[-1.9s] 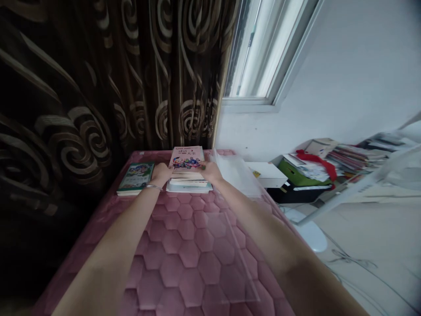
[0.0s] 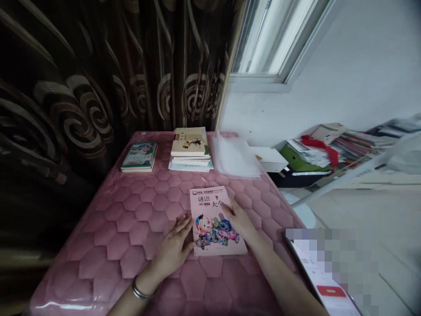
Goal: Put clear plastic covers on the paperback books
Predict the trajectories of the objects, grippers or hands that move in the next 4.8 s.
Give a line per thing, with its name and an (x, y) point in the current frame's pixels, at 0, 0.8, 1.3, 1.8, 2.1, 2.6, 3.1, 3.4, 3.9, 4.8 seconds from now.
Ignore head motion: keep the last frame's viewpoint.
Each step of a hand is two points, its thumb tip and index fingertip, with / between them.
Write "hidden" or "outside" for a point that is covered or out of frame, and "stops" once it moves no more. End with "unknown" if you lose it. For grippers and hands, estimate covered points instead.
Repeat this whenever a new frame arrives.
left hand: (190, 241)/(195, 220) (192, 245)/(197, 221) (191, 245)/(196, 221) (192, 245)/(197, 221) (192, 245)/(196, 221) (192, 244)/(196, 221) (199, 242)/(199, 216) stops
right hand: (224, 206)/(219, 197) (227, 208)/(223, 199) (230, 208)/(226, 202) (228, 207)/(226, 201) (228, 208)/(225, 201) (228, 208)/(227, 201) (228, 208)/(228, 203) (230, 209)/(227, 207) (231, 210)/(229, 212) (231, 210)/(230, 212)

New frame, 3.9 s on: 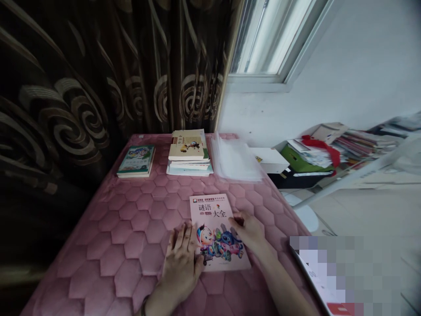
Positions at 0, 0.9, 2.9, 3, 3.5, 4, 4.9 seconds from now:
pink paperback with cartoon cover: (218, 231) (218, 231) (200, 255) (201, 255) (201, 256) stops
clear plastic book cover: (195, 233) (195, 234) (196, 218) (196, 219) (195, 216) stops
left hand: (197, 254)/(199, 227) (198, 253)/(197, 227) (199, 234)/(204, 217) (199, 234)/(204, 217) (200, 235)/(204, 217) (201, 235)/(204, 218) (169, 295)/(186, 262)
right hand: (231, 218)/(230, 219) (231, 218)/(231, 220) (222, 252)/(218, 252) (226, 230)/(223, 230) (219, 206)/(219, 213) (222, 209)/(221, 211) (232, 288)/(217, 263)

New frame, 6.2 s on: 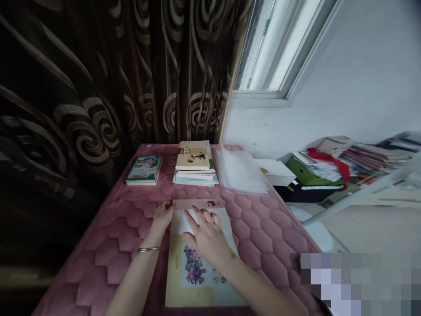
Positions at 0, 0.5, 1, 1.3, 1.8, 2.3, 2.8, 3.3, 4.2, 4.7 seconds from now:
right hand: (185, 232)/(184, 211) (181, 223)/(183, 201) (188, 242)/(186, 216) (187, 244)/(186, 220) (183, 245)/(186, 220) (182, 244)/(186, 219) (182, 246)/(185, 221) (184, 247)/(186, 223) (218, 218)/(216, 205) (223, 212)/(227, 203)

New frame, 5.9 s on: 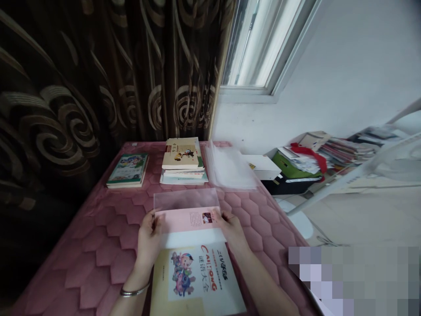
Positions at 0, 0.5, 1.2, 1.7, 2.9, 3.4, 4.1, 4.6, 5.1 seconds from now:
left hand: (163, 215)/(161, 211) (163, 218)/(162, 212) (165, 216)/(162, 210) (164, 216)/(163, 214) (165, 219)/(161, 216) (165, 218)/(160, 214) (164, 222)/(162, 213) (164, 222)/(161, 216) (162, 220)/(159, 223)

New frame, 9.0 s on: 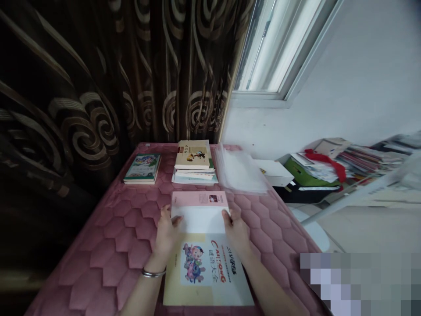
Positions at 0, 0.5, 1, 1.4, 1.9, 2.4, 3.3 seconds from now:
left hand: (178, 215)/(172, 206) (175, 218)/(179, 207) (195, 224)/(199, 210) (196, 215)/(198, 204) (185, 205)/(189, 196) (177, 204)/(177, 196) (207, 228)/(204, 209)
right hand: (225, 211)/(222, 215) (221, 212)/(217, 208) (217, 217)/(214, 209) (209, 215)/(202, 201) (207, 210)/(204, 197) (216, 208)/(217, 197) (204, 214)/(203, 203)

